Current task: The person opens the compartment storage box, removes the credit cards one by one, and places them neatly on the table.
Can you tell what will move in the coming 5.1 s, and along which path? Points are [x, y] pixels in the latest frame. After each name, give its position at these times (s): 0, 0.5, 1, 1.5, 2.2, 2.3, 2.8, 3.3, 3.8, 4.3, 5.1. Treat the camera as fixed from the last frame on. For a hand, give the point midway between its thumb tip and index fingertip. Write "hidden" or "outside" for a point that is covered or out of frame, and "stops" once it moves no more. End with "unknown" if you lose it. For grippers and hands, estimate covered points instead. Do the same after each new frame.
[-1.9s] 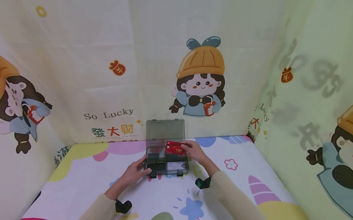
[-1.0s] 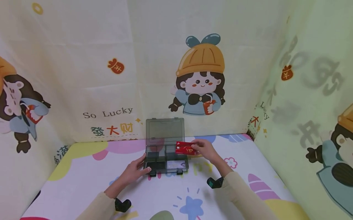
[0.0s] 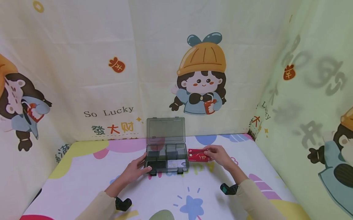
red VIP card: [199, 155] [201, 162] [200, 164] stops
right hand: [204, 152] [206, 159] [206, 161] [204, 162] [204, 160] [202, 158] [195, 153] [186, 152] [176, 155] [167, 159] [160, 164]

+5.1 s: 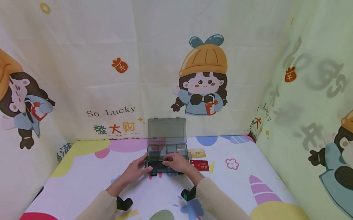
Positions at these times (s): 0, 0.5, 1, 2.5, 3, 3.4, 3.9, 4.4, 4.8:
black card: [158, 165] [157, 165] [157, 165] [158, 157] [164, 155] [169, 153] [176, 153] [182, 152] [186, 151]
right hand: [161, 164] [160, 165] [160, 167] [162, 159] [168, 154] [174, 151] [180, 149] [186, 148] [190, 148]

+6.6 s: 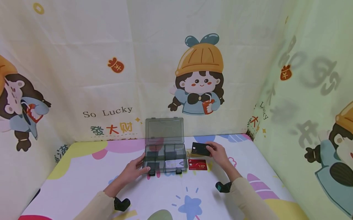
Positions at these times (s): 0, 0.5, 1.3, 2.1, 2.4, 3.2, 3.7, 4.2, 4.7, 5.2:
black card: [201, 149] [206, 149] [211, 152] stops
right hand: [206, 146] [211, 146] [217, 149] [221, 150] [220, 149] [220, 149] [215, 149] [205, 152] [196, 154] [189, 156]

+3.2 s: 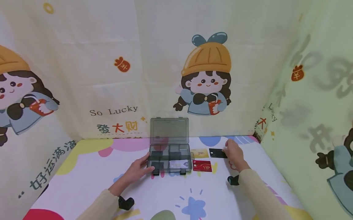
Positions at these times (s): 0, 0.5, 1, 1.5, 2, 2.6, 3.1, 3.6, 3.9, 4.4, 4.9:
right hand: [225, 150] [220, 151] [210, 153] [201, 155] [194, 157] [188, 161] [186, 162] [184, 165] stops

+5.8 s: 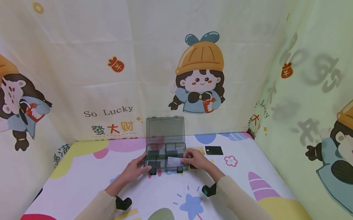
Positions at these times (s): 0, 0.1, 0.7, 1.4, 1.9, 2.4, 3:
pale lavender card: [176, 161] [177, 161] [179, 157] [188, 155] [195, 155] [204, 158] [215, 161]
right hand: [182, 161] [183, 162] [185, 158] [192, 154] [199, 153] [209, 157] [220, 159]

